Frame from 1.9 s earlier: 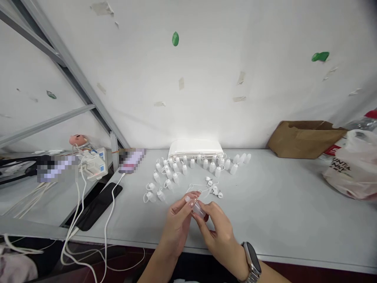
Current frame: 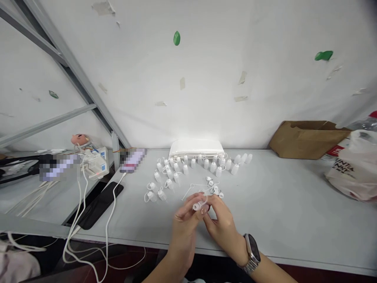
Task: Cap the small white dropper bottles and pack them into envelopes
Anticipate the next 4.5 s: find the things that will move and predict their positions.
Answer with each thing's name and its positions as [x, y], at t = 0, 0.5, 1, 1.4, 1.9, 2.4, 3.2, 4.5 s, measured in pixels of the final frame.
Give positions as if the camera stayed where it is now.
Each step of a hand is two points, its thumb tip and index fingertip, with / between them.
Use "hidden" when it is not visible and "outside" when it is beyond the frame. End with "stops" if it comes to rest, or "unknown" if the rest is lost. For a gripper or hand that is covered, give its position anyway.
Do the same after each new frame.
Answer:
small translucent dropper bottle: [204, 206] [203, 208] [200, 205] [198, 209] [196, 208] [193, 202] [196, 208] [200, 210]
white dropper cap: [197, 207] [194, 202] [190, 200] [189, 201] [189, 203] [184, 200] [186, 203] [189, 204]
left hand: [204, 207]/[200, 198] [195, 198]/[199, 196] [190, 197]/[193, 199] [188, 198]/[195, 201] [188, 199]/[198, 204] [170, 193]/[181, 185] [185, 195]/[192, 195] [196, 202]/[198, 198]
right hand: [204, 206]/[198, 203] [201, 213]/[195, 213] [199, 209]/[194, 211] [199, 210]/[195, 215] [199, 208]/[201, 224] [201, 210]/[195, 199] [194, 215]/[191, 211] [202, 215]/[195, 206]

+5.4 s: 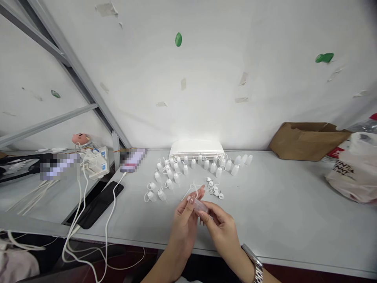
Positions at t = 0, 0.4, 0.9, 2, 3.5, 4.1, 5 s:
small translucent dropper bottle: [200, 207] [200, 205] [200, 206] [235, 190] [208, 199] [207, 201] [206, 202]
white dropper cap: [191, 200] [192, 197] [192, 198] hidden [197, 188] [197, 194] [196, 195]
left hand: [193, 195]/[199, 193] [194, 199]/[196, 189] [192, 196]/[197, 196] [196, 195]/[197, 185] [196, 185]/[198, 180] [197, 191]/[198, 191] [194, 192]/[194, 192]
right hand: [199, 211]/[195, 205] [199, 207]/[194, 210] [200, 208]/[195, 209] [235, 194]/[233, 193] [211, 202]/[205, 205] [208, 207]/[206, 203] [206, 207]/[204, 204]

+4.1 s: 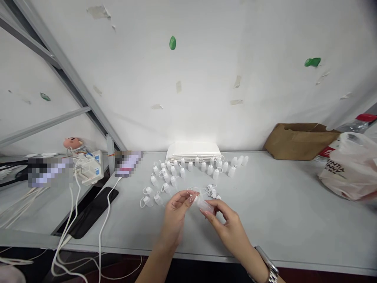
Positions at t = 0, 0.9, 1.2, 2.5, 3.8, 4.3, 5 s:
small translucent dropper bottle: [204, 204] [203, 206] [203, 207] [203, 207] [203, 209] [203, 209] [212, 204]
white dropper cap: [193, 197] [192, 199] [193, 201] [192, 200] [193, 203] [194, 204] [206, 195]
right hand: [204, 210]/[203, 206] [203, 211]/[201, 208] [207, 194]/[203, 216] [203, 205]/[204, 212] [200, 215]/[204, 211] [202, 211]/[204, 215] [218, 199]/[210, 214]

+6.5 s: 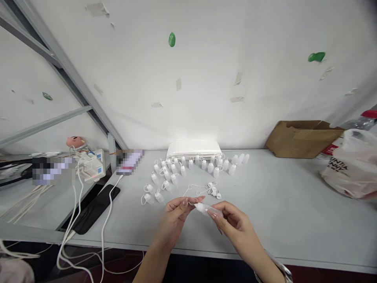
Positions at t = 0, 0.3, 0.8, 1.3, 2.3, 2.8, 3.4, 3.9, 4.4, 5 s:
small translucent dropper bottle: [211, 211] [211, 212] [210, 211] [203, 204] [193, 171] stops
white dropper cap: [200, 207] [200, 207] [199, 207] [198, 198] [193, 167] stops
small translucent dropper bottle: [246, 158] [246, 158] [246, 158] [246, 158] [247, 158] [247, 158] [253, 175] [210, 204] [206, 202] [206, 204]
thin white plastic cap tether: hidden hidden hidden hidden [186, 193] [186, 193] [192, 188] [186, 185] [188, 190] [192, 209]
left hand: [188, 198]/[196, 202] [188, 198]/[196, 200] [193, 200]/[200, 203] [177, 195]/[186, 194] [189, 209]/[196, 209] [200, 216]/[207, 216] [200, 199]/[202, 191] [195, 187]/[196, 191] [193, 189]/[204, 194] [200, 194]/[199, 191]
right hand: [210, 211]/[209, 216] [210, 212]/[209, 217] [210, 211]/[208, 216] [204, 206]/[203, 205] [234, 164]/[236, 156] [244, 163]/[245, 157] [249, 177]/[252, 179] [211, 209]/[209, 207] [205, 206]/[204, 204] [206, 207]/[204, 202]

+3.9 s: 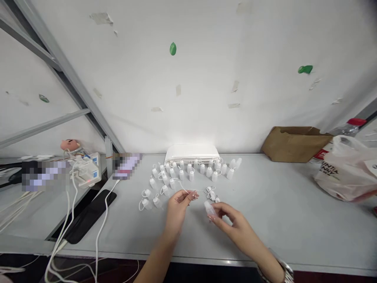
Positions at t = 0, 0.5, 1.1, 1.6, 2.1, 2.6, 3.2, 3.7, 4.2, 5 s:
small translucent dropper bottle: [210, 209] [206, 207] [206, 209] [202, 210] [199, 211] [199, 213] [199, 212] [198, 211] [196, 212] [199, 210]
thin white plastic cap tether: [185, 189] [188, 195] [191, 215] [191, 217] [184, 222] [196, 226] [190, 198] [190, 196] [194, 196] [191, 199]
left hand: [194, 192]/[195, 195] [192, 194]/[203, 199] [199, 199]/[199, 196] [197, 199]/[205, 198] [190, 199]/[195, 195] [192, 201]/[200, 204] [192, 200]/[199, 199] [195, 197]/[201, 195] [189, 194]/[196, 200] [191, 195]/[197, 197]
right hand: [210, 214]/[208, 212] [205, 211]/[203, 209] [206, 212]/[203, 207] [204, 217]/[198, 207] [196, 215]/[197, 210] [202, 207]/[206, 226] [202, 207]/[197, 222] [200, 205]/[201, 224] [200, 206]/[195, 221] [199, 209]/[194, 213]

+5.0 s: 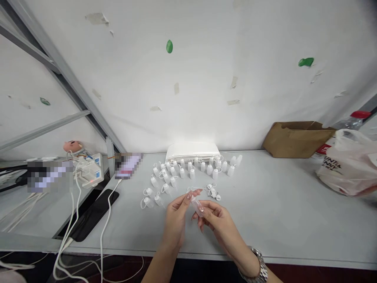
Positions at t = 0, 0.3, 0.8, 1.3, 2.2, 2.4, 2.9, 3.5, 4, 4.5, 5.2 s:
small translucent dropper bottle: [198, 207] [202, 209] [205, 210] [252, 191] [224, 204] [218, 206] [206, 202] [194, 198] [194, 199] [196, 202] [201, 207]
thin white plastic cap tether: [191, 197] [203, 194] [222, 190] [239, 186] [224, 191] [218, 192] [206, 190] [198, 189] [192, 184] [193, 194] [195, 212]
white dropper cap: hidden hidden hidden hidden [211, 200] [209, 198] [199, 194] [186, 195] [185, 195] [186, 197] [193, 200]
left hand: [191, 193]/[198, 195] [198, 198]/[203, 196] [200, 198]/[206, 198] [218, 202]/[224, 195] [213, 198]/[212, 200] [208, 194]/[210, 194] [197, 192]/[195, 186] [184, 192]/[184, 191] [181, 191]/[182, 189] [185, 194]/[187, 193] [192, 196]/[194, 196]
right hand: [199, 206]/[195, 211] [203, 206]/[202, 219] [207, 205]/[202, 219] [256, 192]/[248, 194] [225, 207]/[223, 206] [218, 210]/[216, 208] [210, 208]/[208, 201] [201, 205]/[194, 199] [194, 205]/[192, 198] [199, 191]/[194, 213] [204, 191]/[201, 217]

